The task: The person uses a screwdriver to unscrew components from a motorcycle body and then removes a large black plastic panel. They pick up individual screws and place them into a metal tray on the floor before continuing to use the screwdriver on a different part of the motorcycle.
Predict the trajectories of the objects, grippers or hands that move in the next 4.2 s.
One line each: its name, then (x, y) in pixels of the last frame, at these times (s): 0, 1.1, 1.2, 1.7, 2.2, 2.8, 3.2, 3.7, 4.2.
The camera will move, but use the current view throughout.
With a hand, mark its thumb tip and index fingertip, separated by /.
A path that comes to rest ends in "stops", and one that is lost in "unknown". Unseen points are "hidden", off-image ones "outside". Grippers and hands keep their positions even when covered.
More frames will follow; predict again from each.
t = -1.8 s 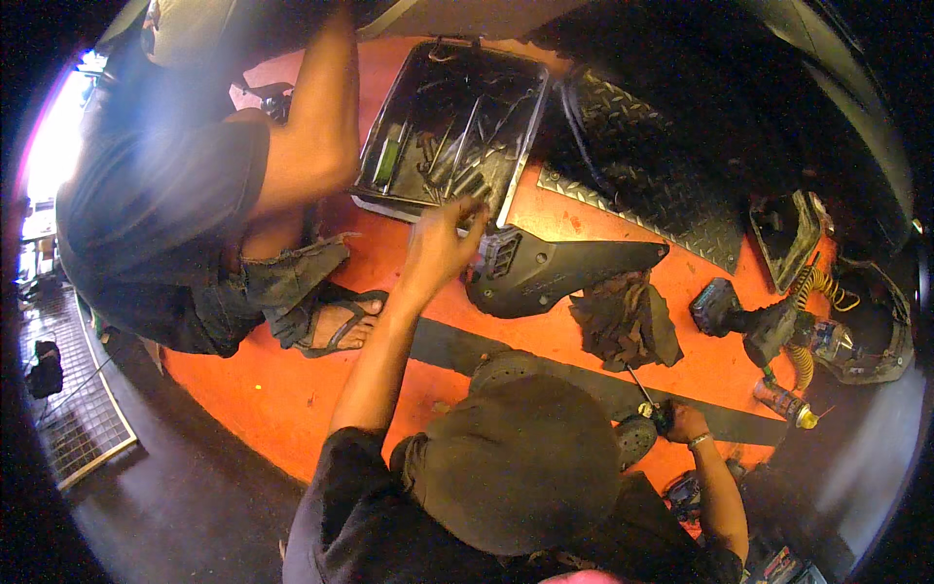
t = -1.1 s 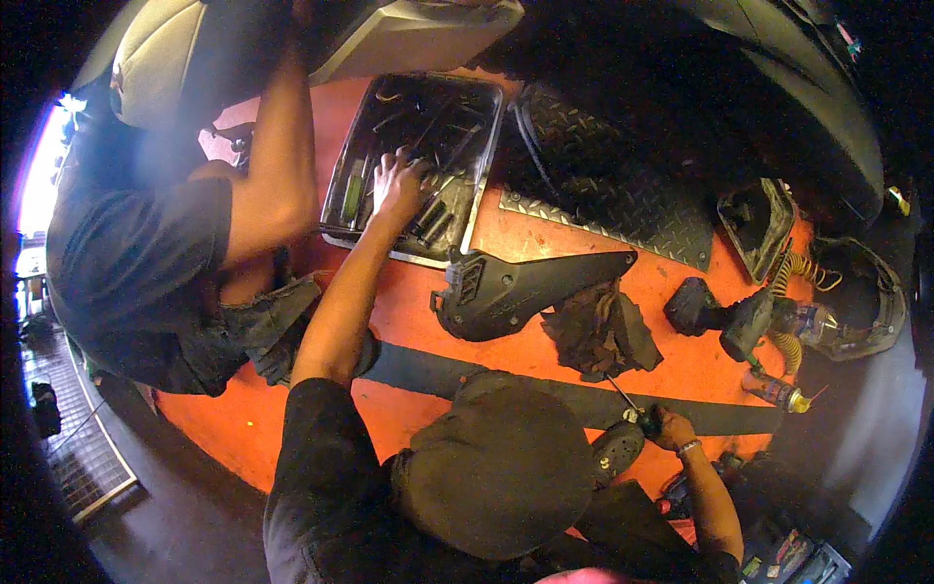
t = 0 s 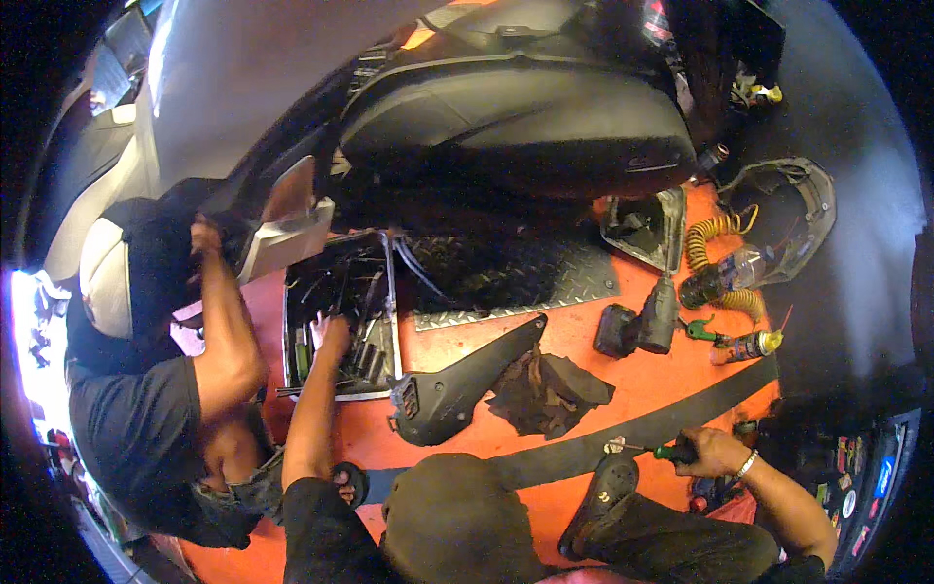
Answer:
green-handled screwdriver: (652, 451) (640, 471) (645, 465) (598, 447) (588, 404) (615, 365) (615, 365) (706, 252) (700, 221)
small dark screw: hidden hidden hidden (392, 354) (480, 350) (521, 307) (528, 306) (644, 130) (642, 95)
left hand: (340, 333)/(344, 322) (334, 313)/(331, 301) (346, 326)/(342, 313) (393, 364)/(392, 351) (467, 354)/(481, 344) (512, 312)/(527, 303) (516, 314)/(531, 305) (643, 126)/(643, 133) (665, 127)/(631, 108)
right hand: (678, 471)/(682, 443) (670, 486)/(675, 463) (671, 483)/(678, 460) (638, 475)/(633, 441) (627, 437)/(623, 410) (647, 399)/(638, 386) (653, 398)/(644, 384) (743, 330)/(713, 319) (747, 268)/(722, 287)

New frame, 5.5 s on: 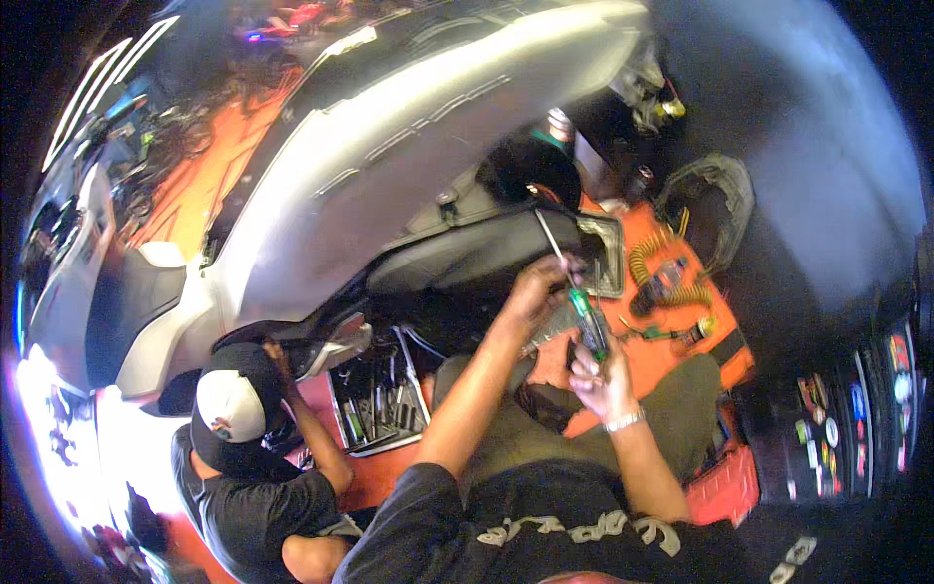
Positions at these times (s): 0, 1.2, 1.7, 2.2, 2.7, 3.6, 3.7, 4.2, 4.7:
green-handled screwdriver: (572, 285) (570, 281) (570, 282) (578, 276) (577, 278) (575, 276) (575, 276) (581, 270) (579, 267)
left hand: (560, 270)/(567, 265) (554, 247)/(564, 244) (556, 247)/(564, 244) (561, 246)/(568, 241) (558, 242)/(566, 238) (558, 240)/(565, 235) (559, 239)/(566, 234) (565, 238)/(573, 231) (511, 329)/(510, 305)
right hand: (602, 330)/(573, 336) (588, 333)/(589, 328) (591, 331)/(596, 320) (625, 314)/(588, 326) (599, 329)/(598, 320) (596, 320)/(596, 313) (594, 319)/(597, 308) (589, 316)/(602, 303) (578, 300)/(593, 289)

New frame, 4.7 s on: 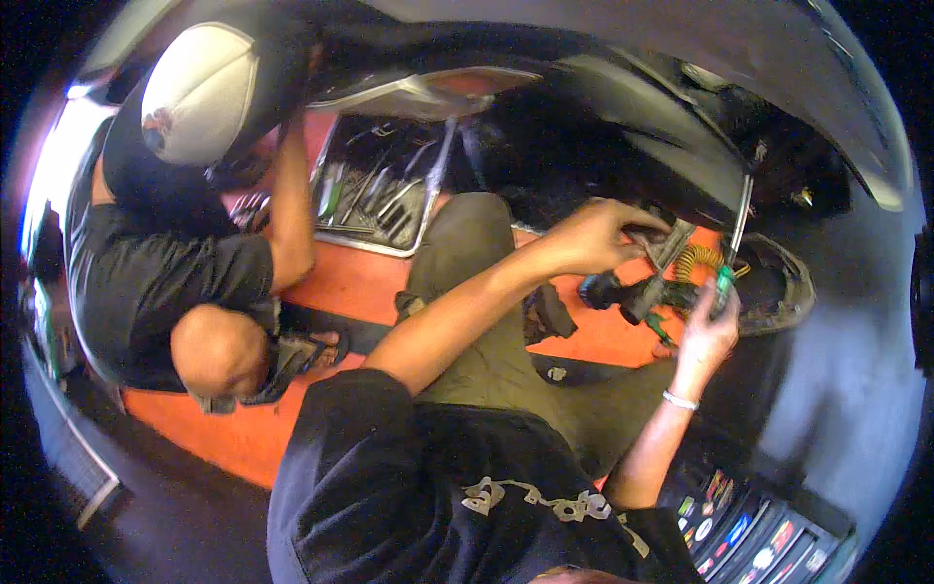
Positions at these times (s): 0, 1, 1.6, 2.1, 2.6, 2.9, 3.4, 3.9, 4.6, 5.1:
green-handled screwdriver: (731, 255) (672, 367) (691, 389) (656, 393) (641, 398) (613, 373) (597, 334) (603, 339) (622, 347) (656, 342)
small dark screw: hidden hidden hidden hidden hidden hidden (532, 250) (549, 263) (579, 270) (663, 274)
left hand: (647, 247)/(658, 222) (389, 169)/(395, 150) (387, 178)/(384, 157) (391, 170)/(389, 155) (393, 160)/(392, 144) (389, 158)/(392, 136) (523, 250)/(524, 240) (554, 268)/(549, 262) (576, 268)/(585, 268) (655, 277)/(662, 271)
right hand: (711, 280)/(717, 279) (671, 406)/(689, 385) (678, 424)/(699, 410) (653, 429)/(671, 413) (639, 434)/(656, 419) (620, 404)/(628, 388) (603, 368)/(601, 350) (610, 371)/(606, 357) (629, 375)/(620, 361) (652, 374)/(650, 356)

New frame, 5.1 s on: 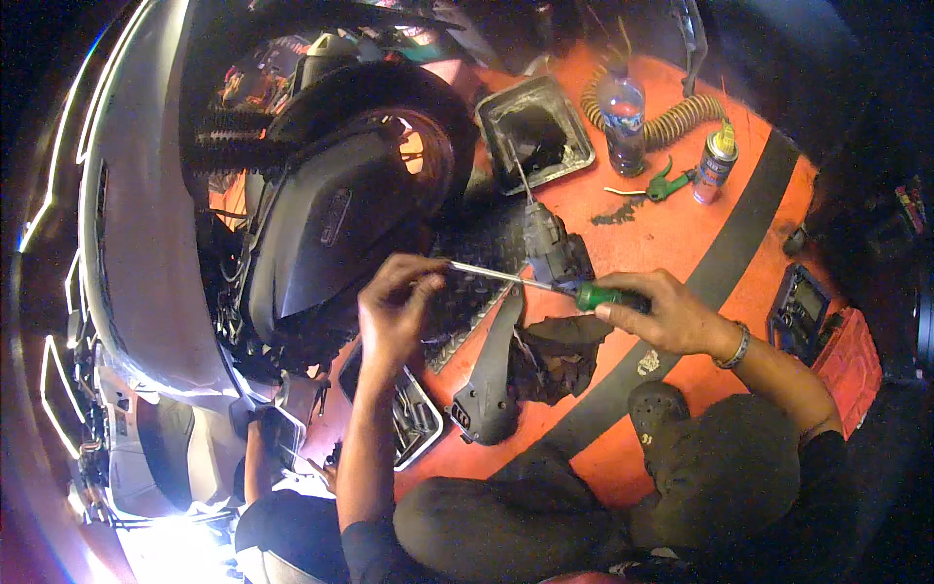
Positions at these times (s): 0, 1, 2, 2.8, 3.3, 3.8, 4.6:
green-handled screwdriver: (558, 291) (558, 294) (463, 199) (471, 172) (464, 191) (494, 177) (513, 148)
small dark screw: (445, 263) (416, 265) (393, 125) (367, 141) hidden hidden hidden
left hand: (440, 281)/(441, 264) (417, 274)/(411, 257) (428, 146)/(413, 127) (441, 161)/(451, 138) (436, 159)/(443, 148) (479, 142)/(488, 132) (492, 124)/(494, 106)
right hand: (604, 318)/(593, 296) (612, 319)/(597, 294) (490, 233)/(481, 240) (514, 217)/(510, 222) (493, 210)/(485, 223) (484, 239)/(517, 210) (553, 175)/(557, 205)

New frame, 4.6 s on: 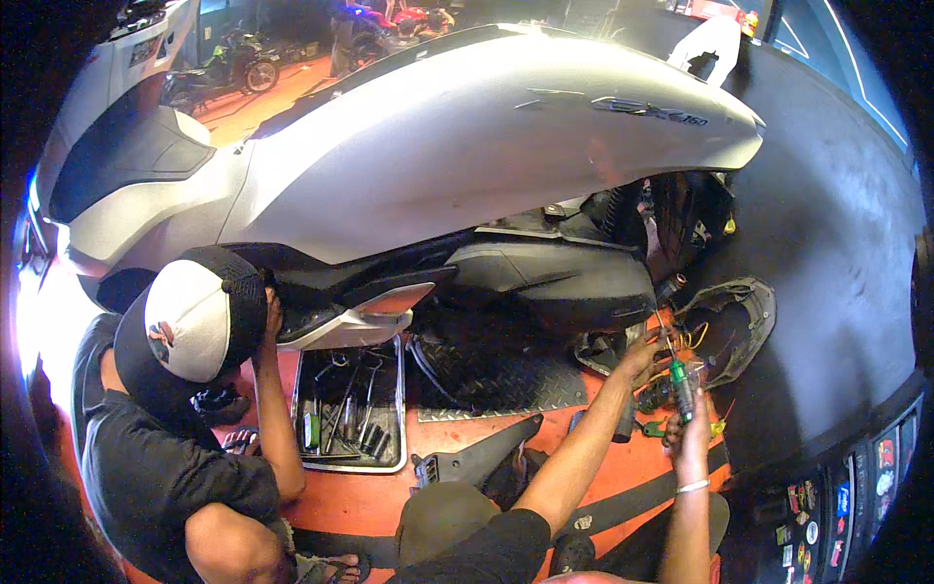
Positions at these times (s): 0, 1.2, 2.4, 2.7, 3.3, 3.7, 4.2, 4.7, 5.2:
green-handled screwdriver: (674, 362) (671, 361) (666, 349) (645, 395) (517, 468) (526, 483) stops
metal tool tray: (350, 404) (350, 404) (350, 404) (350, 404) (345, 407) (360, 433) stops
left hand: (665, 339)/(667, 330) (663, 322)/(666, 319) (684, 363)/(672, 359) (531, 403)/(520, 402) (392, 475)/(384, 466) (398, 492)/(391, 490) (367, 440)/(364, 431) (370, 434)/(355, 416) (375, 394)/(371, 382)
right hand: (703, 393)/(681, 403) (675, 393)/(685, 393) (671, 374)/(674, 369) (633, 421)/(636, 420) (521, 493)/(530, 487) (526, 506)/(538, 494) (526, 505)/(534, 492) (527, 503)/(535, 482) (527, 505)/(536, 493)

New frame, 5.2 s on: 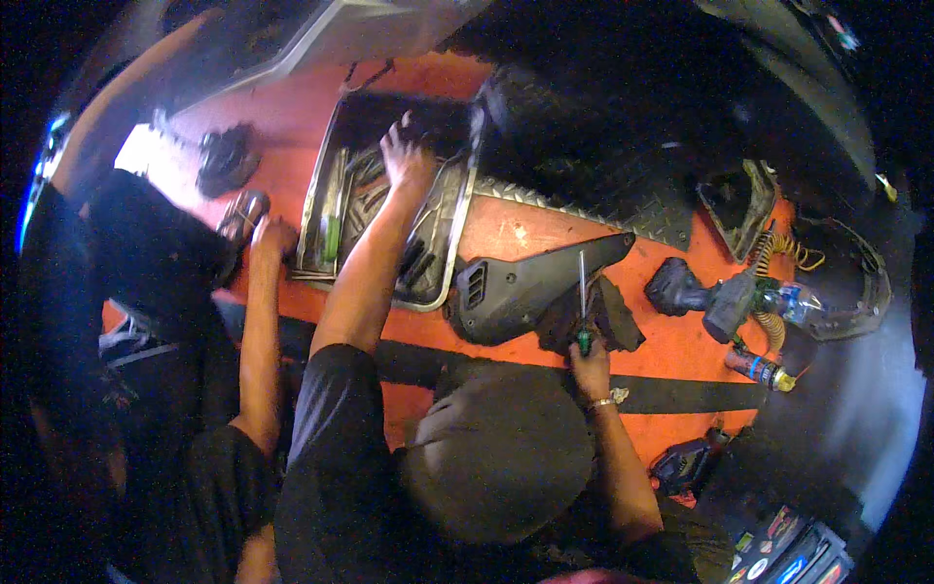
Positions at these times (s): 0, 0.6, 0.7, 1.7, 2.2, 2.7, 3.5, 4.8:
green-handled screwdriver: (584, 315) (553, 298) (540, 294) (684, 229) (786, 192) (817, 170) (772, 149) (773, 143)
small dark screw: hidden (538, 205) (525, 200) (697, 14) hidden hidden hidden hidden
left hand: (431, 148)/(430, 133) (521, 185)/(525, 180) (523, 188)/(527, 182) (713, 69)/(677, 17) (793, 84)/(787, 21) (781, 82)/(744, 39) (752, 345)/(707, 305) (775, 326)/(774, 275)
right hand: (574, 345)/(589, 333) (548, 337)/(562, 310) (542, 338)/(554, 310) (665, 338)/(688, 255) (785, 267)/(775, 197) (820, 242)/(800, 206) (774, 144)/(737, 122) (760, 79)/(737, 49)

